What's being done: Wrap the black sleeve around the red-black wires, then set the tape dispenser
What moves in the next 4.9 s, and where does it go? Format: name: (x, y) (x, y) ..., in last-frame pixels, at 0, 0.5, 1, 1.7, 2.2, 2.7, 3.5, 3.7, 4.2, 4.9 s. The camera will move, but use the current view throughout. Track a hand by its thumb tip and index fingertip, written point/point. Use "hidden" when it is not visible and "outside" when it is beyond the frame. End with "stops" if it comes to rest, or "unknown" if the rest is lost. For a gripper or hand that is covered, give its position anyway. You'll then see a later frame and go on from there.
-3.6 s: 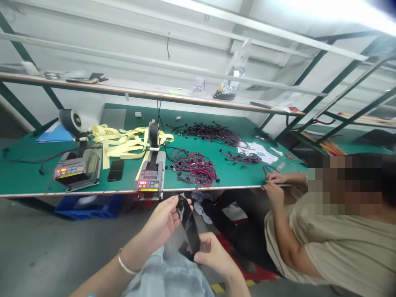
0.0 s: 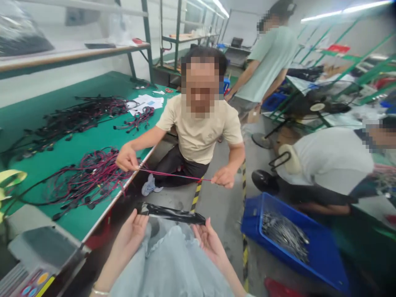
black tape sleeve: (171, 214) (184, 188) (186, 178) stops
left hand: (135, 213)/(137, 209) (152, 183)/(158, 176) (160, 177)/(165, 172) (160, 174)/(165, 170) stops
right hand: (206, 215)/(199, 218) (211, 191)/(209, 195) (211, 178)/(209, 183) (213, 176)/(207, 180) (208, 180)/(207, 182) stops

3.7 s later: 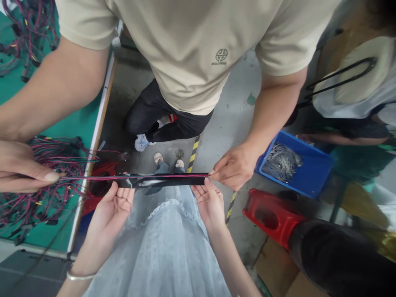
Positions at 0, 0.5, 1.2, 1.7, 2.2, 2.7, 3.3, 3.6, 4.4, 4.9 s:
black tape sleeve: (162, 180) (161, 180) (162, 183) (161, 182) (159, 181) (156, 181) (150, 181) (143, 182) (164, 181) (166, 183)
left hand: (115, 184)/(121, 172) (114, 184)/(121, 171) (110, 185)/(116, 174) (114, 181)/(118, 176) (112, 178)/(116, 174) (104, 180)/(107, 174) (93, 180)/(99, 169) (75, 178)/(93, 166) (135, 181)/(141, 182) (148, 197)/(152, 164)
right hand: (206, 178)/(203, 178) (205, 178)/(202, 177) (207, 184)/(203, 178) (201, 181)/(200, 180) (200, 181)/(200, 180) (199, 182)/(199, 180) (196, 183)/(199, 181) (199, 192)/(196, 191) (193, 183)/(194, 185) (188, 191)/(188, 170)

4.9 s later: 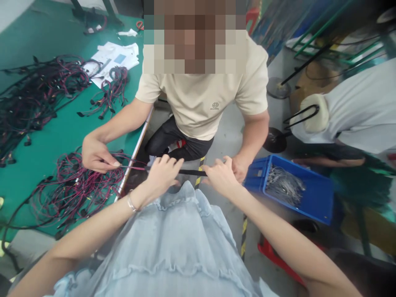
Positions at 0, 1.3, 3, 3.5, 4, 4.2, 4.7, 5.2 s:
black tape sleeve: (190, 172) (184, 170) (187, 167) (186, 166) (185, 166) (185, 170) (184, 185) (182, 185)
left hand: (180, 180)/(183, 159) (156, 170)/(157, 169) (161, 168)/(148, 152) (157, 160)/(172, 155) (155, 167)/(164, 161) (160, 165)/(159, 166) (153, 179)/(151, 179) (151, 181)/(150, 181)
right hand: (204, 180)/(203, 166) (207, 174)/(206, 172) (213, 190)/(204, 185) unknown

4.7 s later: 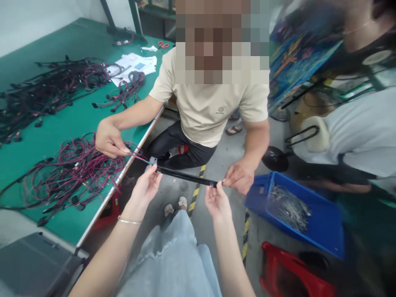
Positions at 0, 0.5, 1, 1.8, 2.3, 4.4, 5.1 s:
black tape sleeve: (186, 177) (185, 178) (183, 178) (188, 183) (184, 183) (190, 163) (183, 176)
left hand: (155, 168)/(154, 167) (153, 170)/(152, 169) (151, 167)/(148, 165) (175, 174)/(172, 180) (173, 176)/(171, 175) (163, 161)/(160, 162) (158, 172)/(156, 175)
right hand: (216, 181)/(217, 183) (218, 180)/(216, 186) (216, 180)/(217, 189) (222, 186)/(218, 192) (195, 180)/(199, 188) (235, 138)/(241, 151) unknown

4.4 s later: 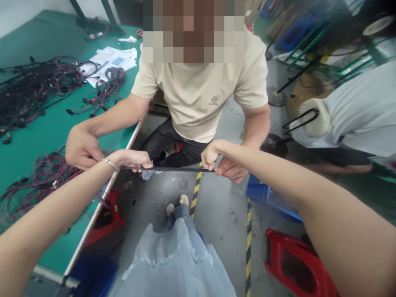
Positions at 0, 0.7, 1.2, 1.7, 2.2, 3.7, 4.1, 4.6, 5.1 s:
black tape sleeve: (181, 169) (171, 182) (162, 186) (160, 187) (168, 173) (172, 173) (181, 170) (185, 171) (185, 169)
left hand: (150, 170)/(147, 171) (146, 183)/(144, 186) (140, 188)/(139, 190) (140, 188)/(140, 189) (135, 178)/(138, 175) (143, 168)/(143, 172) (169, 175)/(169, 171) (170, 173)/(166, 170) (167, 170)/(166, 171)

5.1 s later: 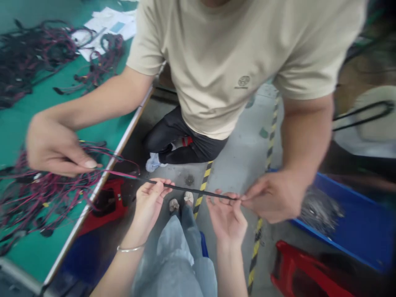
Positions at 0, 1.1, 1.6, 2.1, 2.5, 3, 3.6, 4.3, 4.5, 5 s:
black tape sleeve: (192, 191) (214, 142) hidden hidden hidden hidden hidden hidden hidden hidden
left hand: (165, 182)/(164, 181) outside outside outside outside unknown
right hand: (235, 199)/(237, 197) (153, 284)/(151, 276) outside unknown

